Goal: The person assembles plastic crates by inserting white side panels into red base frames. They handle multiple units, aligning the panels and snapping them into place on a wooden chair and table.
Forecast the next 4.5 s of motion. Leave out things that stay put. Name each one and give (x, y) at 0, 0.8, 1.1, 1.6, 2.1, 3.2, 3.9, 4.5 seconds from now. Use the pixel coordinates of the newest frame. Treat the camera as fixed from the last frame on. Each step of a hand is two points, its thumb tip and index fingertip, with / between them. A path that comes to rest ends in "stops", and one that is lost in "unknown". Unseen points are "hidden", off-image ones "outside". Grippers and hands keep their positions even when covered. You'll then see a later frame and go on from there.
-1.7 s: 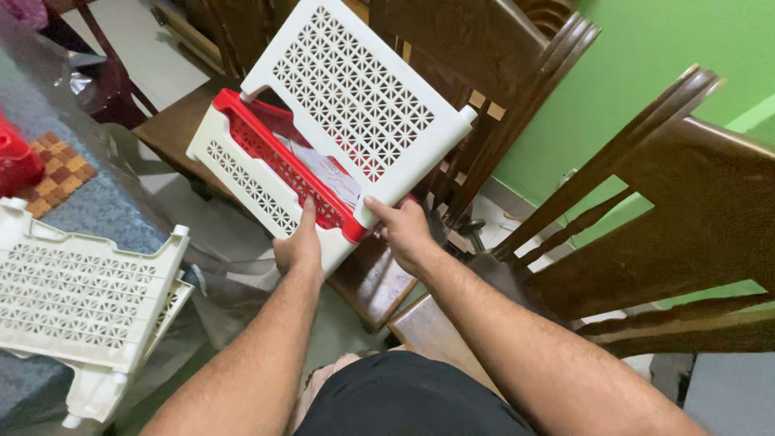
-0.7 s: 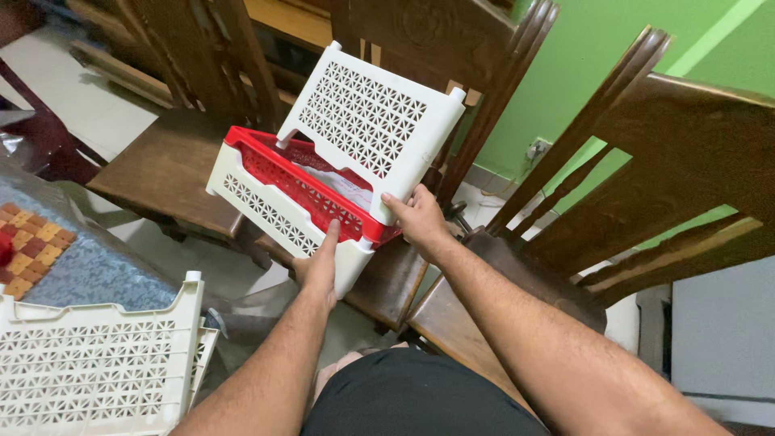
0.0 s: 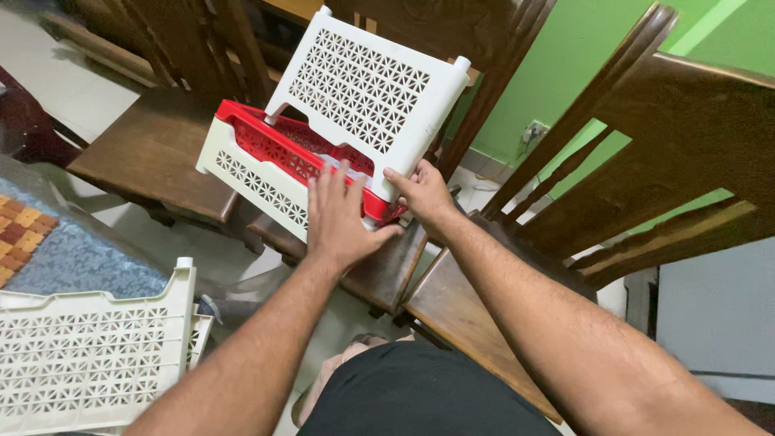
large white lattice panel: (360, 91) (358, 99) (364, 110) (356, 112) (340, 105) (290, 88) (298, 70) (307, 11)
red plastic basket tray: (309, 160) (305, 167) (308, 167) (302, 183) (308, 182) (297, 184) (300, 171) (314, 176)
short white lattice panel: (264, 191) (275, 211) (279, 209) (273, 229) (277, 227) (270, 225) (272, 215) (258, 228)
left hand: (396, 232)/(358, 179) (396, 201)/(387, 196) (400, 211)/(386, 205) (404, 218)/(383, 206) (412, 222)/(395, 210) (400, 218)/(387, 203) (404, 202)/(385, 196) (377, 246)/(347, 224)
right hand: (388, 173)/(393, 165) (405, 152)/(412, 162) (399, 171)/(413, 184) (425, 128)/(411, 150) (438, 109)/(410, 147) (415, 113)/(382, 129) (416, 91)/(377, 105) (427, 14)/(423, 72)

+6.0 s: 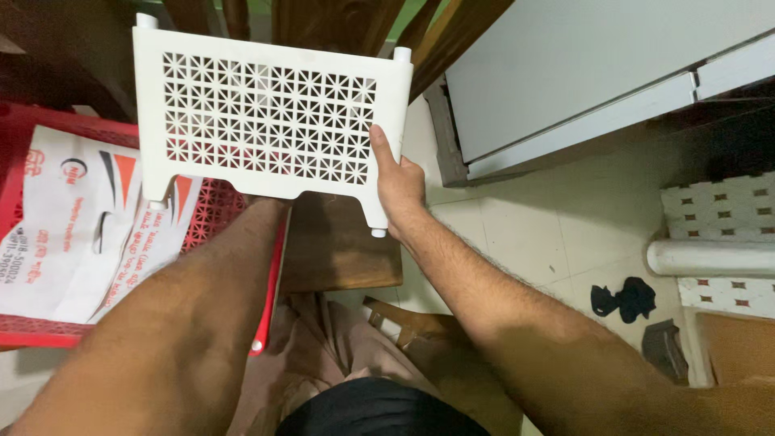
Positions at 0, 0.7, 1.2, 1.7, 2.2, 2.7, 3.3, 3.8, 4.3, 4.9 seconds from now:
large white lattice panel: (269, 119) (217, 153) outside outside outside outside outside outside stops
red plastic basket tray: (127, 224) (145, 245) (145, 245) (145, 245) (145, 245) (145, 245) (145, 245) (145, 245) (145, 245) (154, 197)
white printed bag: (91, 224) (66, 275) (66, 275) (66, 275) (66, 275) (66, 275) (66, 275) (66, 275) (66, 275) (85, 206)
left hand: (288, 167)/(279, 159) (160, 222)/(172, 216) outside unknown
right hand: (374, 133)/(365, 159) (329, 139)/(319, 163) outside outside unknown

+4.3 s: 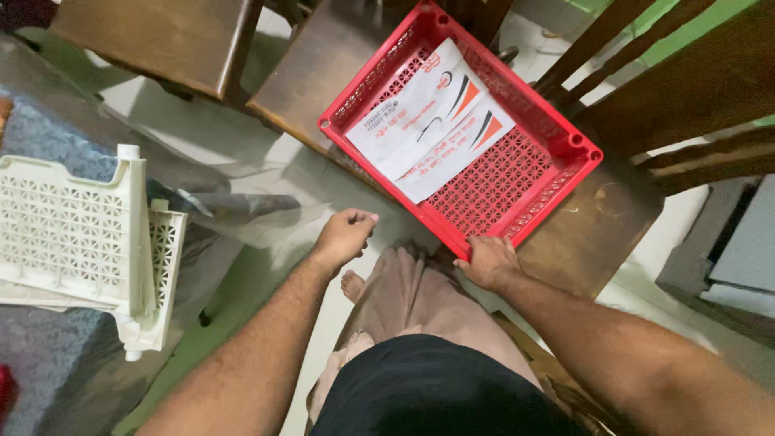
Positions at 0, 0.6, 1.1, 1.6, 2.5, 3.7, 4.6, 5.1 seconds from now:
red plastic basket tray: (460, 139) (466, 126) (444, 150) (397, 127) (321, 135) (326, 220) (249, 116) (250, 102)
short white lattice panel: hidden hidden (506, 291) (509, 291) (440, 334) (275, 363) hidden hidden
short white lattice panel: hidden hidden (313, 129) (248, 47) (99, 39) (136, 100) (183, 138) (202, 135)
white printed bag: (430, 121) (431, 105) (418, 129) hidden hidden hidden hidden hidden
left hand: (375, 218)/(372, 225) (353, 228)/(352, 234) (335, 211)/(334, 212) (283, 172)/(274, 159) (148, 107)/(55, 45) (157, 164)/(114, 90) (230, 183)/(268, 191) (244, 177)/(281, 200)
right hand: (458, 264)/(471, 244) (455, 232)/(458, 225) (497, 242)/(497, 218) (500, 210)/(495, 194) (445, 254)/(436, 227) (162, 33)/(185, 75) (293, 222)/(297, 190) (271, 157)/(316, 175)

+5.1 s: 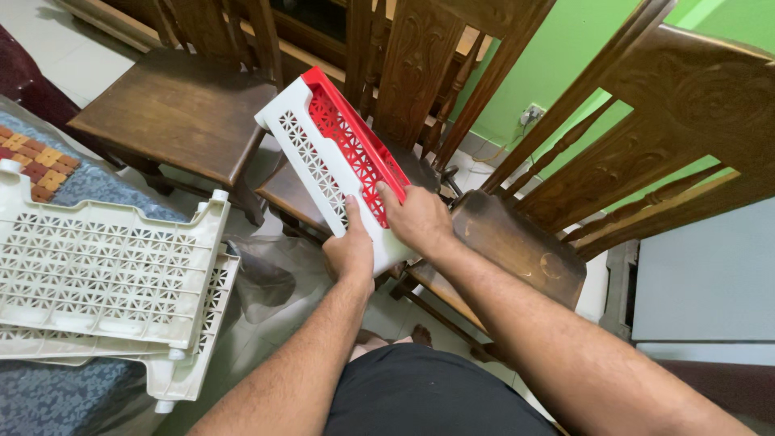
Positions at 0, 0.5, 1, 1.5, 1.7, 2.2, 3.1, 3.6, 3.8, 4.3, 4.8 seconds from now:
red plastic basket tray: (360, 151) (368, 146) (386, 141) (364, 131) (364, 124) (381, 111) (408, 89) (410, 102) (406, 92) (404, 101) (406, 132)
short white lattice panel: (321, 172) (334, 164) (345, 147) (331, 152) (330, 144) (347, 131) (373, 108) (364, 125) (383, 119) (394, 144) (399, 168)
left hand: (353, 201)/(363, 227) (366, 182)/(375, 210) (411, 217)/(364, 169) (431, 233)/(400, 194) (439, 217)/(406, 192) (459, 193)/(429, 170) (482, 170)/(455, 147) (475, 171)/(455, 162) (467, 156)/(455, 142) (365, 91)/(313, 65) (356, 104)/(335, 111)
right hand: (380, 185)/(397, 205) (392, 170)/(412, 192) (406, 168)/(414, 189) (394, 170)/(407, 185) (396, 163)/(408, 177) (413, 149)/(423, 162) (434, 123)/(440, 141) (442, 119)/(454, 135) (447, 120)/(455, 138) (445, 132)/(447, 120) (366, 79)/(381, 93)

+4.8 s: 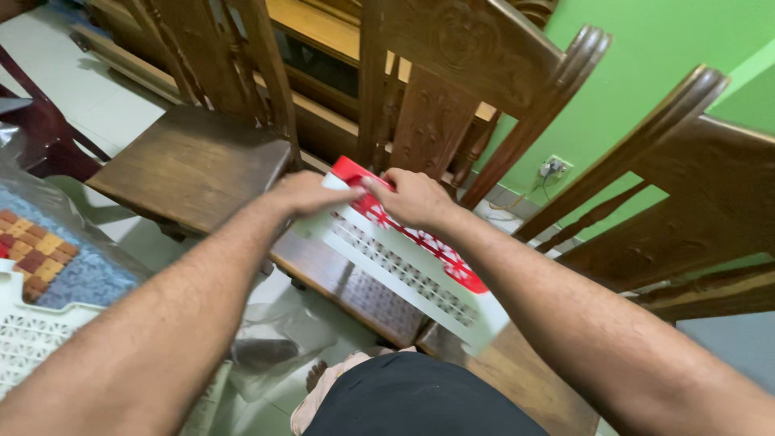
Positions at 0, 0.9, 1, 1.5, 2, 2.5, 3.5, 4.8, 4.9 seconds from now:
red plastic basket tray: (409, 230) (436, 198) (436, 202) (438, 203) (439, 199) (421, 229) (426, 235) (450, 218) (441, 206)
short white lattice panel: (400, 269) (398, 231) (395, 233) (396, 231) (400, 236) (395, 269) (425, 277) (414, 248) (428, 246)
left hand: (357, 199)/(335, 197) (369, 194)/(356, 195) (367, 196)/(352, 198) (369, 193)/(355, 195) (366, 193)/(348, 194) (358, 189)/(337, 181) (339, 182)/(340, 197) (330, 160)/(332, 190) (331, 160)/(334, 192)
right hand: (366, 183)/(384, 188) (340, 160)/(367, 177) (343, 158)/(369, 175) (348, 156)/(372, 174) (347, 155)/(371, 172) (354, 164)/(354, 189) (344, 173)/(356, 195) (374, 194)/(380, 187) (376, 229)/(386, 240)

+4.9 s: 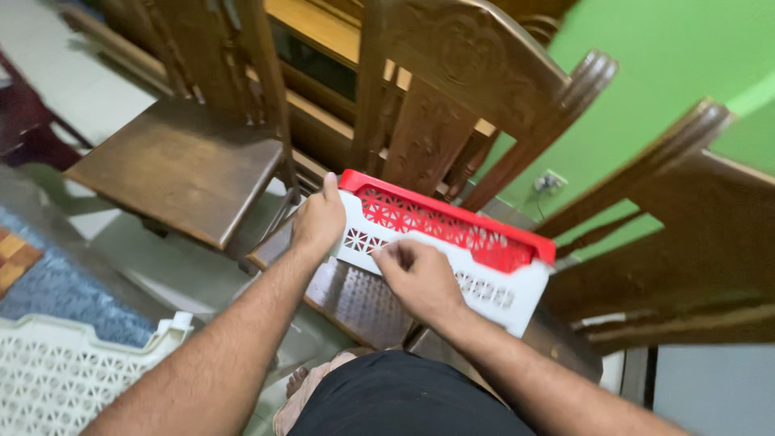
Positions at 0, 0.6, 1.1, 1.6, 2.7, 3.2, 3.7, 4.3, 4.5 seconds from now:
red plastic basket tray: (446, 226) (466, 278) (505, 322) (540, 354) (489, 284) (512, 373) (540, 357) (537, 325) (522, 322)
short white lattice panel: (430, 269) (492, 321) (540, 375) (560, 405) (542, 418) outside outside outside outside
white printed bag: hidden (418, 247) (446, 297) (486, 323) hidden (475, 330) (506, 313) (515, 283) (501, 281)
left hand: (330, 175)/(332, 206) (395, 279)/(400, 292) (473, 350)/(452, 334) (522, 380)/(496, 365) (448, 272)/(425, 270) (456, 376)/(448, 360) outside/(527, 405) outside/(555, 412) outside/(542, 428)
right hand: (378, 255)/(388, 265) (445, 297)/(422, 290) (479, 361)/(466, 349) (508, 389)/(500, 380) outside outside/(537, 435) outside outside outside

